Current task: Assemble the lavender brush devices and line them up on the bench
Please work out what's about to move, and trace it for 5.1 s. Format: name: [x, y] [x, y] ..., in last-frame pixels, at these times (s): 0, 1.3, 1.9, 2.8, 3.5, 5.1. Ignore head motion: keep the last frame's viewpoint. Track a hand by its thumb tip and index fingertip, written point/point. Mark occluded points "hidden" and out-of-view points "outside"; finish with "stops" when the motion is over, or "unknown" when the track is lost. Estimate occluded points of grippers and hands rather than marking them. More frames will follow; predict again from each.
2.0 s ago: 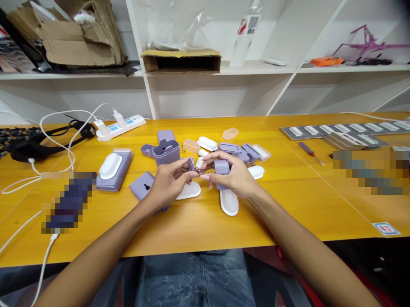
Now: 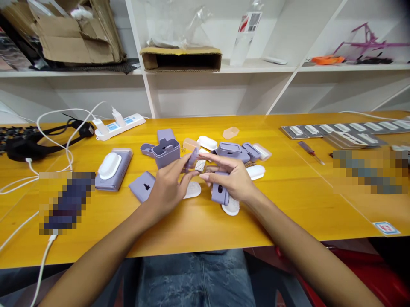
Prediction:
lavender end cap: [220, 190] [243, 177] [234, 182] [225, 180] [226, 180] [220, 181]
lavender perforated device body: [167, 153] [171, 154] [170, 149] [166, 149] [166, 149] [183, 161]
metal spring with lavender plate: [194, 159] [216, 159] [215, 168] [211, 172] [211, 171] [209, 175]
left hand: [195, 172]/[197, 156] [179, 160]/[178, 144] [168, 155]/[172, 137] [159, 155]/[170, 137] [165, 156]/[177, 137] [188, 166]/[205, 156]
right hand: [201, 178]/[198, 155] [228, 153]/[220, 147] [218, 160]/[210, 155] [211, 158]/[206, 158] [211, 158]/[208, 160] [216, 147]/[209, 163]

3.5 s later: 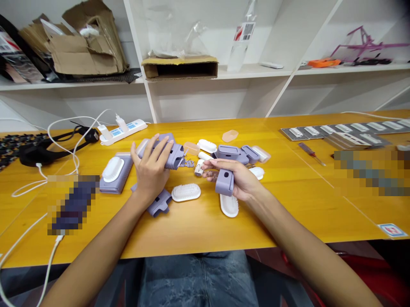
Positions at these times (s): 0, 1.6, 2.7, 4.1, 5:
lavender end cap: [224, 182] [218, 183] [217, 181] [212, 168] [205, 164]
lavender perforated device body: [167, 153] [182, 164] [196, 175] [205, 192] [198, 188]
left hand: [166, 160]/[176, 141] [187, 169]/[203, 159] [199, 178]/[221, 174] [235, 217]/[198, 151] [212, 187]/[190, 151]
right hand: [209, 161]/[206, 163] [214, 150]/[207, 166] [236, 150]/[210, 156] [219, 190]/[205, 152] [205, 173]/[196, 145]

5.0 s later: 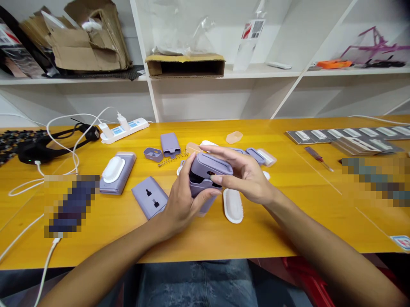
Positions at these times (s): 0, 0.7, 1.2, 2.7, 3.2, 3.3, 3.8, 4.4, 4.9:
lavender end cap: [212, 168] [214, 170] [213, 171] [211, 176] [212, 176] [213, 177] [211, 173] [218, 160] [186, 137]
lavender perforated device body: [204, 193] [204, 195] [204, 194] [205, 193] [205, 194] [206, 194] [205, 190] [206, 186] [186, 169]
left hand: [217, 192]/[196, 154] [216, 190]/[211, 171] [214, 190]/[211, 170] [216, 199]/[199, 151] [216, 205]/[214, 162] [215, 203]/[213, 163] [214, 202]/[204, 153] [217, 201]/[212, 165] [199, 170]/[191, 155]
right hand: [212, 178]/[202, 148] [209, 181]/[215, 158] [216, 180]/[214, 161] [214, 185]/[211, 163] [214, 189]/[211, 161] [214, 190]/[211, 161] [212, 190]/[211, 158] [214, 186]/[217, 148] [230, 187]/[231, 191]

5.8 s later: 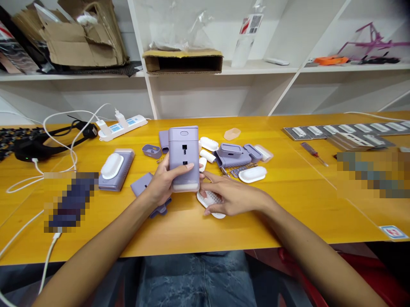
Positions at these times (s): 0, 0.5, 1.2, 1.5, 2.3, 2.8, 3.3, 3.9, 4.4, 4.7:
lavender end cap: [183, 134] [178, 130] [180, 131] [182, 132] [191, 138] [193, 138] [197, 140] [199, 141] [199, 141] [208, 143]
lavender perforated device body: [184, 165] [181, 161] [182, 162] [183, 162] [191, 167] [193, 166] [195, 167] [196, 168] [196, 168] [201, 171]
white oval brush pad: [211, 203] [206, 186] [215, 170] [206, 164] [206, 165] [207, 163] [210, 161] [210, 161] [210, 161] [215, 169]
left hand: [197, 164]/[190, 150] [194, 161]/[186, 147] [194, 162]/[186, 147] [195, 163]/[185, 148] [206, 180]/[201, 153] [206, 182]/[201, 152] [208, 186]/[199, 149] [211, 187]/[202, 152] [210, 187]/[200, 149] [212, 193]/[203, 149]
right hand: [206, 214]/[204, 200] [212, 195]/[194, 181] [211, 170]/[206, 152] [214, 174]/[205, 147] [209, 173]/[214, 157] [209, 171]/[209, 148] [210, 170]/[215, 148] [211, 169]/[212, 151] [211, 170]/[211, 157] [215, 165]/[217, 154]

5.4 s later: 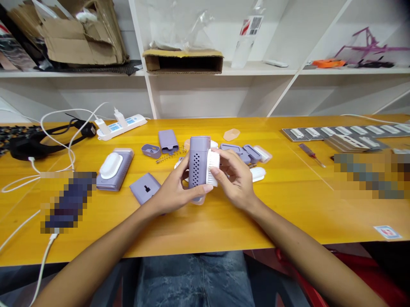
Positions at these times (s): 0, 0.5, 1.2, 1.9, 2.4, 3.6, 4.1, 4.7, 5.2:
white oval brush pad: [213, 168] [200, 164] [208, 169] [208, 168] [213, 170] [210, 164] [213, 167] [215, 165] [212, 166]
left hand: [212, 188]/[205, 154] [201, 168]/[203, 160] [205, 173]/[203, 154] [199, 169]/[203, 155] [205, 175]/[211, 163] [201, 169]/[202, 163] [206, 172]/[206, 162] [205, 174]/[196, 146] [205, 172]/[193, 142]
right hand: [212, 169]/[210, 152] [216, 172]/[212, 150] [199, 194]/[211, 148] [200, 193]/[209, 149] [205, 199]/[207, 148] [208, 192]/[210, 149] [205, 199]/[216, 142] [212, 172]/[215, 149] [210, 172]/[212, 154]

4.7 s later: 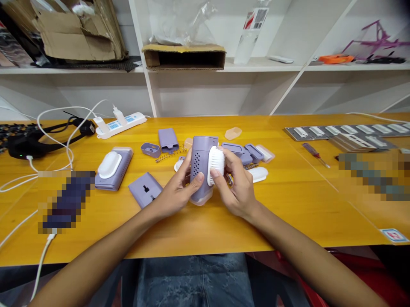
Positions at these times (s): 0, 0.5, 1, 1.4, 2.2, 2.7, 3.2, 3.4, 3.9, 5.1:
lavender end cap: [205, 143] [202, 141] [201, 141] [201, 141] [203, 142] [202, 141] [182, 131] [181, 130] [189, 130] hidden
lavender perforated device body: [202, 173] [199, 170] [197, 171] [198, 171] [198, 171] [197, 171] [183, 163] [181, 163] [185, 166] hidden
white oval brush pad: [216, 165] [212, 166] [211, 166] [211, 166] [212, 168] [211, 166] [184, 153] [182, 152] [187, 158] hidden
left hand: [205, 175]/[196, 145] [205, 173]/[193, 141] [203, 170]/[191, 143] [203, 171]/[193, 143] [204, 172]/[196, 144] [203, 171]/[196, 145] [176, 144]/[195, 151] [175, 143]/[197, 155] [181, 150]/[195, 154] unknown
right hand: [213, 173]/[216, 149] [210, 173]/[213, 154] [208, 175]/[212, 153] [207, 176]/[213, 153] [207, 176]/[213, 153] [210, 176]/[216, 153] [244, 148]/[240, 140] [247, 145]/[241, 141] [240, 148]/[234, 147] [197, 195]/[193, 182]

